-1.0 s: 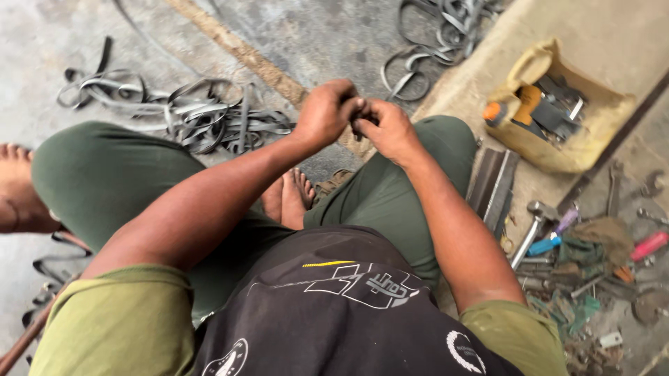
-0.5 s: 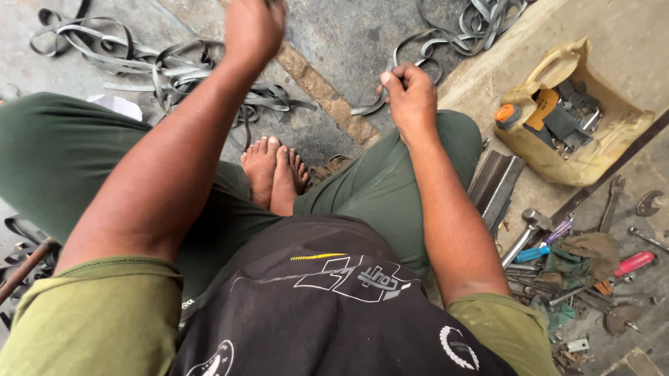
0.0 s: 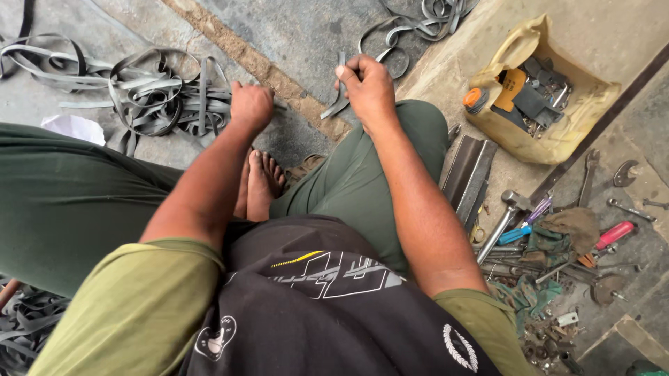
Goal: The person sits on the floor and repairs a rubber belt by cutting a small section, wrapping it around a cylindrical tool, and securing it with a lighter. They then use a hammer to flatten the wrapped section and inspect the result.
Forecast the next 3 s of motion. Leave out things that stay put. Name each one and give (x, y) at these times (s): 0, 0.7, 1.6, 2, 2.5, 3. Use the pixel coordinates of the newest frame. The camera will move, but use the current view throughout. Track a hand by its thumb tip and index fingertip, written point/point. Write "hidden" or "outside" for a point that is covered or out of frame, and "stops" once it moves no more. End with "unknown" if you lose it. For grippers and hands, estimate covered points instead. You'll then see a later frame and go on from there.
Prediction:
grey rubber strip: (339, 96) (341, 93) (336, 80) (333, 80) (328, 91) (332, 101)
long tangled grey rubber strip: (249, 104) (149, 15) (196, 83) (196, 83) (198, 91) (172, 27)
left hand: (277, 90)/(269, 92) outside (308, 77)/(301, 73) (310, 85)/(305, 78) (213, 135)/(212, 137) (167, 18)/(175, 9)
right hand: (339, 69)/(342, 76) (339, 64)/(341, 70) (339, 63)/(338, 65) (338, 73)/(340, 65) (340, 82)/(341, 77) (337, 86)/(339, 84)

